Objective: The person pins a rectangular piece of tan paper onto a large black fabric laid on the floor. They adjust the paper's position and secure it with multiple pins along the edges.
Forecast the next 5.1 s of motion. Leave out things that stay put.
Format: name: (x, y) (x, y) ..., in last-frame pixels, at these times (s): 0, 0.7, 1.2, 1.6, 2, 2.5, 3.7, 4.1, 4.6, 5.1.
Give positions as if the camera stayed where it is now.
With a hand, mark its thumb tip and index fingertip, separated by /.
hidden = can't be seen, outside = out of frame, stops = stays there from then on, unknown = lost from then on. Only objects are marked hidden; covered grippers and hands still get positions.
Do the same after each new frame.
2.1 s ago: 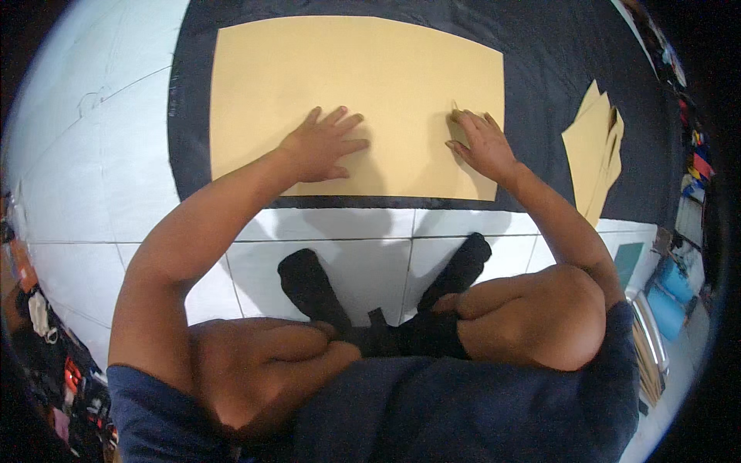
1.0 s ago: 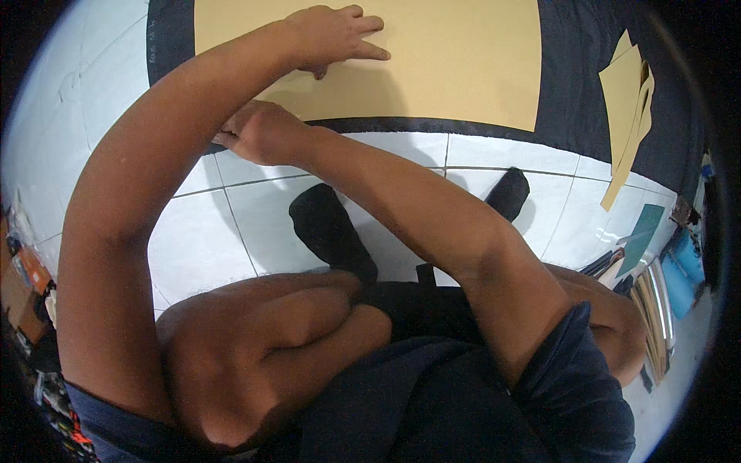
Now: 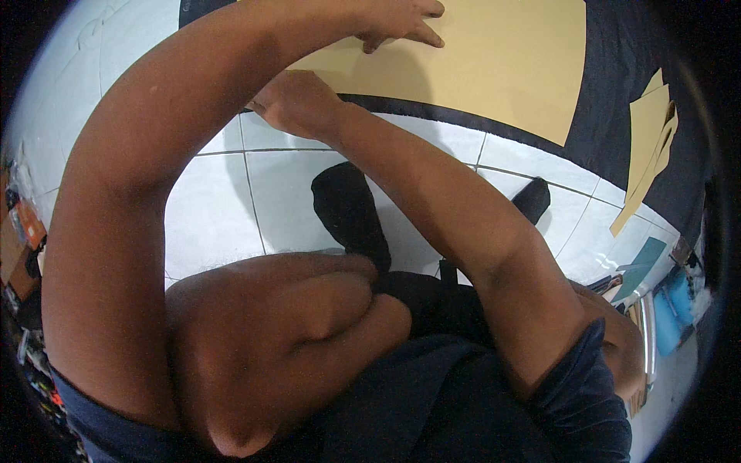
thin gold marking pen: hidden hidden (324, 97) (318, 95) (379, 97) (457, 114) (536, 141) (591, 164) (489, 123) (491, 125)
left hand: (369, 46)/(438, 44) (373, 40)/(440, 40) (370, 41)/(438, 45) (373, 39)/(440, 46) (388, 71)/(441, 44) (390, 83)/(437, 45) (427, 89)/(433, 51) (412, 85)/(446, 48) (470, 94)/(467, 59) (474, 103)/(487, 54)
right hand: (253, 108)/(249, 105) (278, 103)/(278, 94) (331, 103)/(330, 92) (332, 104)/(327, 94) (389, 109)/(385, 98) (463, 125)/(460, 112) (540, 148)/(536, 140) (594, 177)/(593, 165) (490, 128)/(486, 119) (493, 134)/(493, 122)

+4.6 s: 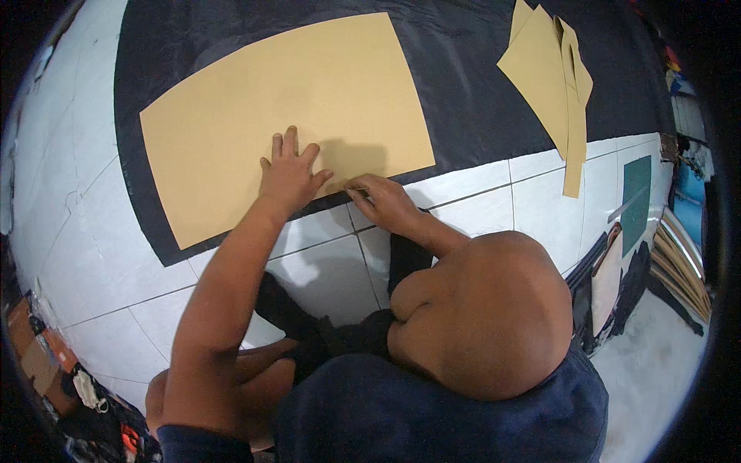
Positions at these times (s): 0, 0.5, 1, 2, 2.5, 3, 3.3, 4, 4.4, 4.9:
thin gold marking pen: (351, 190) (353, 191) (365, 188) (446, 167) (413, 176) (387, 181) (394, 178) (340, 195) (400, 143) (401, 141)
left hand: (328, 175)/(316, 147) (337, 179)/(326, 134) (338, 179)/(330, 130) (333, 179)/(362, 134) (334, 181)/(364, 133) (335, 181)/(361, 134) (337, 180)/(361, 134) (336, 180)/(363, 132) (339, 178)/(355, 128) (280, 193)/(280, 148)
right hand: (350, 195)/(350, 187) (356, 197)/(355, 187) (367, 193)/(369, 184) (446, 168)/(447, 164) (415, 180)/(418, 173) (389, 186)/(390, 177) (394, 184)/(395, 175) (354, 195)/(351, 187) (402, 146)/(396, 127) (400, 147)/(398, 129)

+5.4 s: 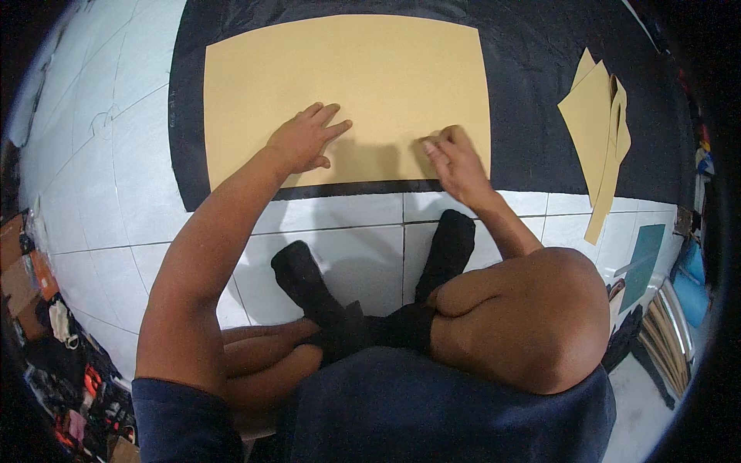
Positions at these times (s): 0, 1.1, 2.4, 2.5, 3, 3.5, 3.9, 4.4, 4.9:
large tan paper pattern sheet: (348, 97) (348, 97) (337, 103) (335, 101) (326, 95) (317, 96) (321, 84) (406, 13) outside
thin gold marking pen: (431, 138) hidden (502, 131) (496, 130) (484, 120) (472, 121) (484, 82) (495, 36) outside
left hand: (321, 165)/(348, 124) (301, 159)/(348, 125) (334, 231)/(344, 195) (334, 229)/(345, 192) (333, 221)/(344, 182) (335, 219)/(337, 177) (342, 212)/(344, 176) (301, 201)/(304, 176) (195, 209)/(188, 189)
right hand: (428, 148)/(427, 141) (305, 201)/(298, 193) (462, 139)/(490, 132) (458, 140)/(484, 132) (448, 131)/(467, 123) (434, 132)/(458, 122) (444, 123)/(452, 115) (519, 64)/(525, 62) outside

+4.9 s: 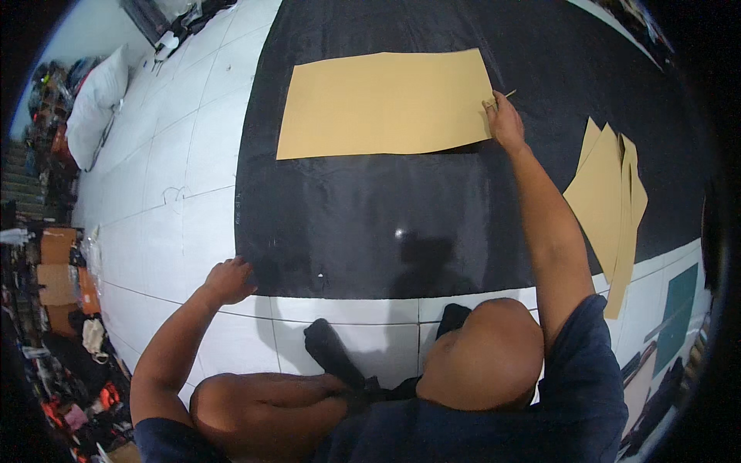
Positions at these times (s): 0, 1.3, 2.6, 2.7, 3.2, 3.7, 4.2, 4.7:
thin gold marking pen: (507, 96) (485, 89) hidden hidden (525, 111) (506, 104) stops
left hand: (253, 288)/(249, 270) (268, 216)/(262, 197) (352, 160)/(338, 146) (352, 160)/(338, 146) (363, 141)/(339, 127) (372, 143)/(346, 126) unknown
right hand: (487, 101)/(496, 92) (480, 109)/(485, 102) (412, 125)/(405, 113) (423, 117)/(419, 105) (509, 114)/(514, 113) (480, 129)/(498, 106) stops

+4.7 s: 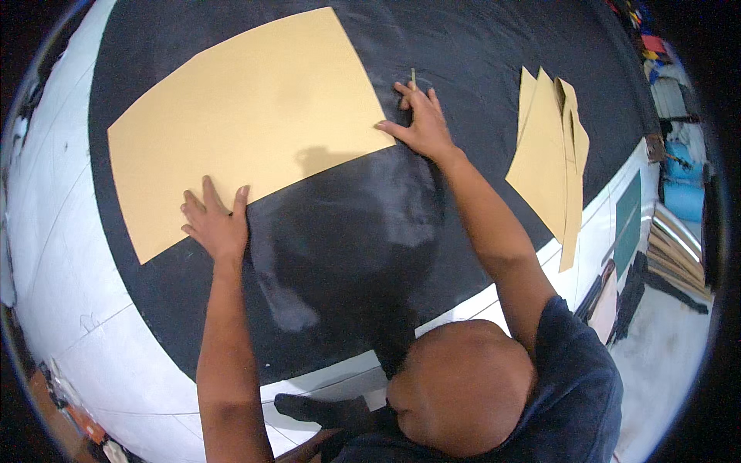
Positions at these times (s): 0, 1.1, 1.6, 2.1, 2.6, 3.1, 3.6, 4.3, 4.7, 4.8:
left hand: (243, 189)/(204, 178) (199, 211)/(171, 212) (188, 220)/(158, 224) (188, 224)/(156, 226) (176, 232)/(147, 234) (176, 234)/(146, 235) (181, 228)/(171, 211) (235, 210)/(183, 184) stops
right hand: (380, 128)/(400, 86) (400, 115)/(413, 80) (401, 116)/(413, 80) (395, 122)/(407, 84) (378, 130)/(401, 86) stops

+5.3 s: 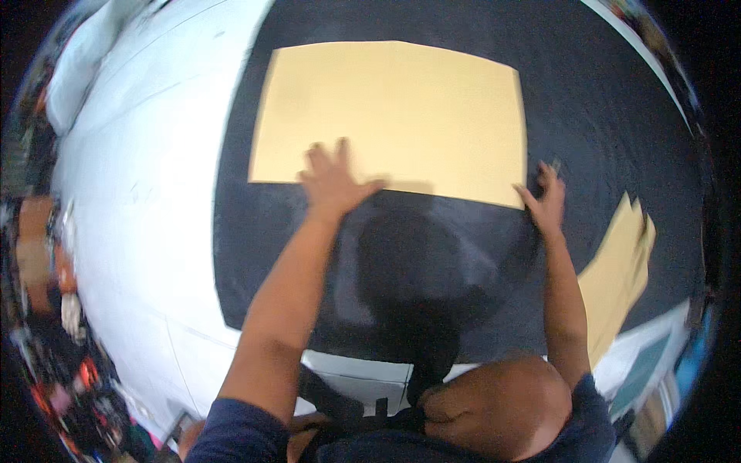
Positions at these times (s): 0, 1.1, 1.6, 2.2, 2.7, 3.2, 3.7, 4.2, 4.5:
thin gold marking pen: (555, 169) hidden (398, 143) (414, 146) (420, 148) (246, 149) (248, 174) (251, 158) (252, 151)
left hand: (380, 186)/(334, 141) (377, 189)/(328, 148) (355, 170)/(315, 146) (330, 158)/(297, 147) (332, 157)/(300, 147) (332, 159)/(297, 145) (335, 158)/(293, 144) (336, 159)/(301, 145) (336, 156)/(304, 144)
right hand: (518, 188)/(540, 162) (455, 163)/(455, 145) (394, 178)/(382, 163) (406, 177)/(395, 164) (408, 176)/(402, 165) (250, 147)/(250, 146) (247, 172)/(250, 169) (250, 158)/(253, 155) (252, 150)/(254, 147)

